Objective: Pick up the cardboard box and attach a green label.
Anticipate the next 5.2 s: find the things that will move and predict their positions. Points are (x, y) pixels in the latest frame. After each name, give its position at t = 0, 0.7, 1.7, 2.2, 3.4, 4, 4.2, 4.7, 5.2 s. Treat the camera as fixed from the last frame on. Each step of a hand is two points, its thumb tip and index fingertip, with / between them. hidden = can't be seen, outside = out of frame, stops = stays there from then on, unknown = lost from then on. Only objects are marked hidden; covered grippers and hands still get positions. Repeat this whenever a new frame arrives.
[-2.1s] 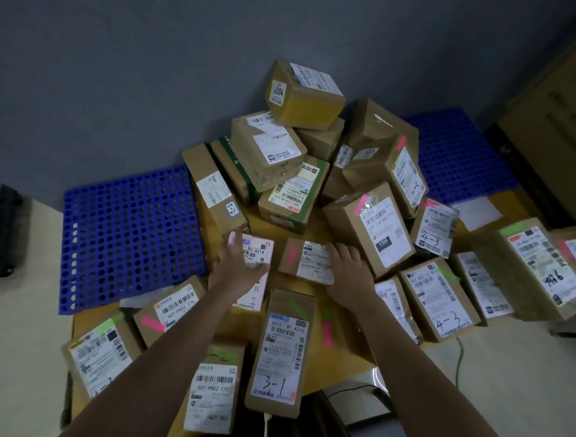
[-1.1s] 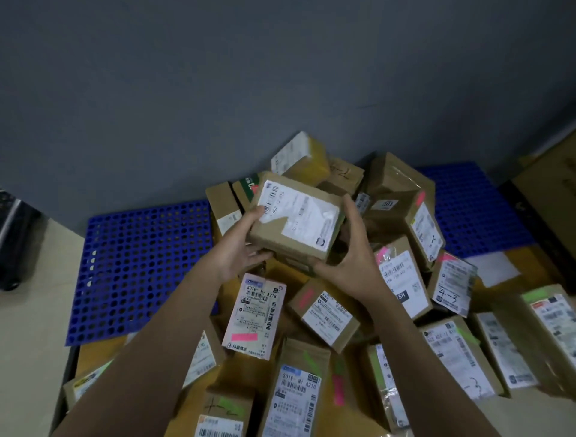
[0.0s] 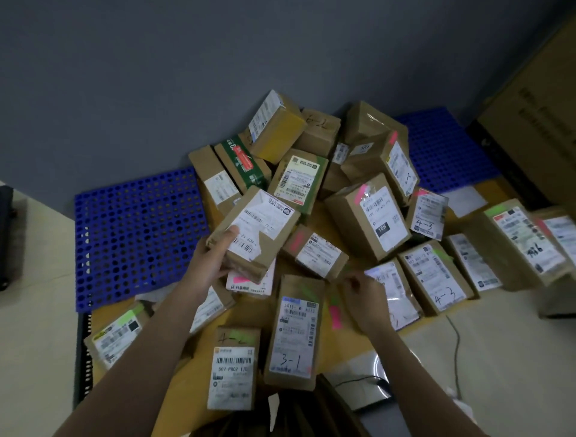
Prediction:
brown cardboard box with torn white shipping label: (255, 232) (270, 246) (265, 250) (265, 251) (256, 251) (254, 242) stops
pad of green sticky labels: (334, 298) (334, 298) (334, 298) (334, 298) (300, 224) (278, 198) (274, 199) (268, 216) (220, 220)
left hand: (235, 228)/(226, 232) (249, 236)/(244, 238) (244, 237)/(230, 239) (245, 238)/(233, 239) (252, 211)/(244, 207) (273, 201)/(277, 202) (269, 201)/(272, 204) (260, 221)/(266, 218) (213, 218)/(221, 219)
right hand: (347, 280)/(342, 286) (339, 314)/(340, 310) (336, 301)/(342, 291) (342, 304)/(336, 293) (310, 213)/(306, 207) (276, 210)/(276, 198) (277, 212)/(275, 209) (263, 232)/(261, 229) (264, 230)/(255, 227)

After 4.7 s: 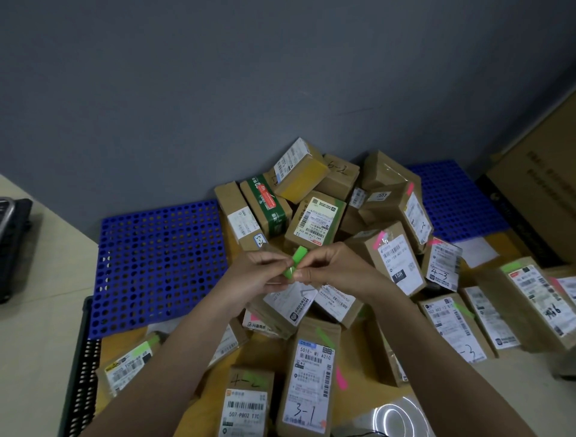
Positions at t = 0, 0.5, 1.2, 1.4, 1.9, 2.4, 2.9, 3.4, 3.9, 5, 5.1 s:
brown cardboard box with torn white shipping label: (286, 305) (286, 305) (286, 305) (286, 305) (286, 305) (286, 305) (286, 305) (286, 305) (260, 300) (214, 331) (214, 331)
pad of green sticky labels: (296, 259) (248, 259) (239, 267) (249, 276) (242, 269) (241, 272) (241, 273) (236, 271) (234, 269) (260, 289) (291, 290)
single green sticky label: hidden (285, 275) (254, 289) (253, 291) (252, 293) (252, 293) (253, 293) (213, 313) (169, 336) stops
left hand: (290, 265)/(296, 263) (244, 258)/(250, 259) (233, 274)/(239, 277) (240, 281)/(243, 285) (235, 275)/(239, 282) (234, 277)/(237, 285) (237, 278)/(240, 287) (231, 277)/(234, 282) (228, 275)/(233, 277) (243, 298)/(250, 299) (274, 299)/(280, 293)
right hand: (293, 277)/(293, 274) (293, 274)/(286, 271) (260, 303)/(253, 295) (254, 309)/(250, 295) (257, 308)/(252, 296) (254, 310)/(249, 286) (258, 310)/(258, 299) (259, 316)/(248, 282) (270, 333)/(292, 255) (243, 302)/(239, 299) (282, 297)/(275, 297)

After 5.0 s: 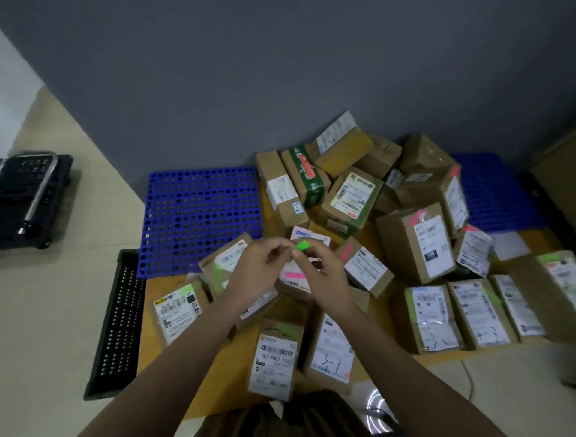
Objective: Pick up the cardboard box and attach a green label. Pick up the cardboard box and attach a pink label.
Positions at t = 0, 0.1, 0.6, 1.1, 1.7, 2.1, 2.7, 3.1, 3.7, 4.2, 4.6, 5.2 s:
cardboard box with yellow tape: (343, 144) (343, 144) (343, 144) (345, 138) (353, 150) (344, 186) (346, 199) (328, 228) (335, 250) (330, 244) stops
pad of green sticky labels: (301, 246) (329, 251) (366, 327) stops
pad of pink sticky labels: (362, 344) (362, 344) (362, 344) (362, 344) (362, 344) (362, 344) (362, 344) (362, 344) (362, 344) (363, 338) (394, 297) (360, 224)
left hand: (291, 248)/(297, 250) (319, 253)/(324, 250) (332, 240)/(335, 239) (314, 183)/(310, 175) (339, 120)/(324, 129) (331, 172)/(333, 176) (340, 198)/(328, 194) (322, 207)/(310, 203) (340, 245)/(344, 221) (357, 283)/(367, 263) (378, 279)/(384, 264) (366, 230)/(375, 234)
right hand: (293, 250)/(288, 248) (327, 252)/(321, 251) (389, 298)/(384, 298) (336, 146)/(374, 145) (362, 139)/(369, 137) (358, 167)/(355, 165) (365, 215)/(366, 216) (339, 235)/(338, 228) (368, 339)/(373, 340) (374, 347)/(374, 345) (393, 308)/(398, 312) (369, 246)/(368, 239)

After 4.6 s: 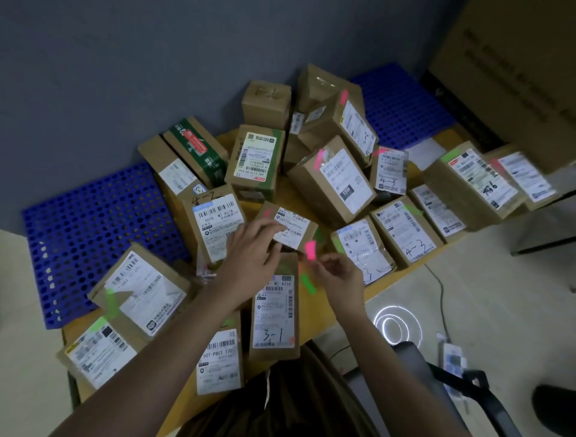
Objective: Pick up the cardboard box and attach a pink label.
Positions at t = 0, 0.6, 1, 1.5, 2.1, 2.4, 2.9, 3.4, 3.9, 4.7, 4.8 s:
pad of pink sticky labels: (311, 250) (233, 193) (215, 200) (207, 209) (198, 197) (186, 188) (182, 190) (187, 201) stops
left hand: (281, 241)/(286, 222) (241, 197)/(251, 198) (215, 208)/(226, 212) (207, 205)/(217, 208) (190, 202)/(195, 196) (182, 183)/(194, 184) (181, 188)/(198, 183) (185, 189)/(201, 188) stops
right hand: (312, 261)/(317, 263) (251, 214)/(249, 206) (215, 219)/(215, 217) (210, 213)/(207, 216) (213, 201)/(190, 189) (203, 191)/(193, 182) (190, 204)/(188, 194) (191, 183)/(186, 173) (193, 179)/(186, 176) (192, 189)/(193, 188) (194, 193)/(194, 191)

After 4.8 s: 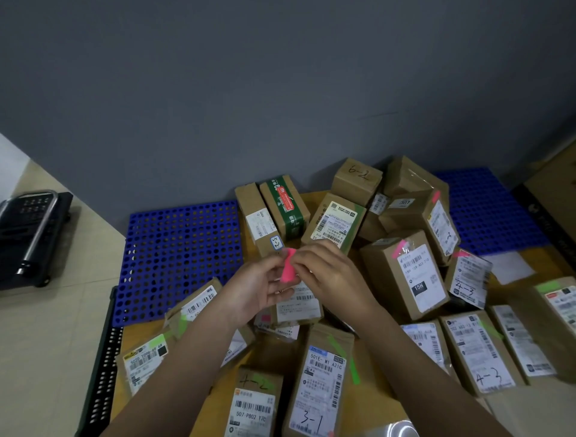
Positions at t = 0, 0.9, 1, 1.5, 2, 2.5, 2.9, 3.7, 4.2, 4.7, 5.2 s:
cardboard box with yellow tape: (297, 297) (297, 297) (297, 297) (296, 289) (295, 287) stops
cardboard box with green and red tape, marked 3-3: (284, 205) (284, 205) (284, 205) (284, 205) (284, 205) (284, 205) (284, 205) (284, 205) (283, 179) (313, 181) (331, 203)
pad of pink sticky labels: (288, 267) (292, 276) (293, 275) (304, 279) (316, 284) (329, 289) (362, 366) (359, 361) stops
left hand: (289, 255)/(300, 254) (289, 271)/(289, 272) (290, 272)/(290, 272) (290, 281)/(290, 275) (277, 300)/(283, 281) (330, 291)/(330, 286) (329, 294)/(308, 249) (284, 228)/(260, 217) (261, 203)/(242, 204) (283, 176)/(289, 181) (281, 176)/(285, 194)
right hand: (294, 262)/(292, 258) (306, 251)/(308, 245) (303, 251)/(307, 246) (302, 250)/(296, 256) (302, 249)/(298, 262) (336, 291)/(331, 288) (370, 352)/(363, 357) (302, 217)/(304, 212) (277, 198)/(308, 160) (320, 223)/(335, 171) (357, 209)/(369, 196)

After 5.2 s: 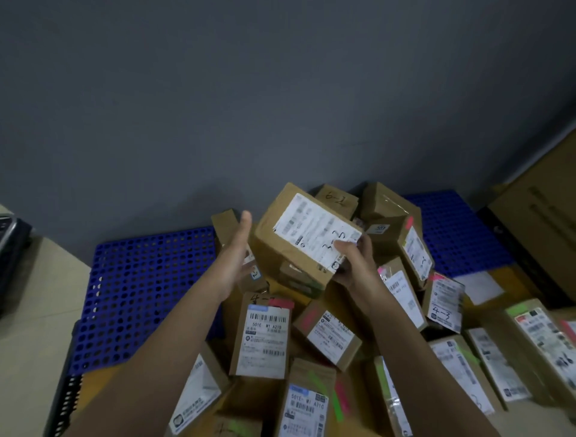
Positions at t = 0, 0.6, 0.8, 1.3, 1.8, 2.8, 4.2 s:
cardboard box with yellow tape: (263, 337) (273, 265) (279, 210) (280, 227) (276, 232) stops
cardboard box with green and red tape, marked 3-3: (308, 234) (355, 226) (364, 211) (340, 214) (306, 267) (271, 323) (270, 326)
pad of pink sticky labels: (343, 396) (343, 396) (343, 396) (343, 396) (343, 396) (341, 398) (321, 305)
left hand: (256, 212)/(261, 226) (295, 275)/(253, 212) (292, 222)/(259, 172) (298, 237)/(266, 192) (297, 263)/(285, 243) (299, 344)/(311, 309) (325, 306)/(328, 309)
right hand: (333, 242)/(345, 227) (371, 246)/(396, 238) (375, 226)/(402, 225) (349, 229)/(373, 228) (325, 285)/(329, 290) (353, 412)/(350, 397) (331, 328)/(325, 314)

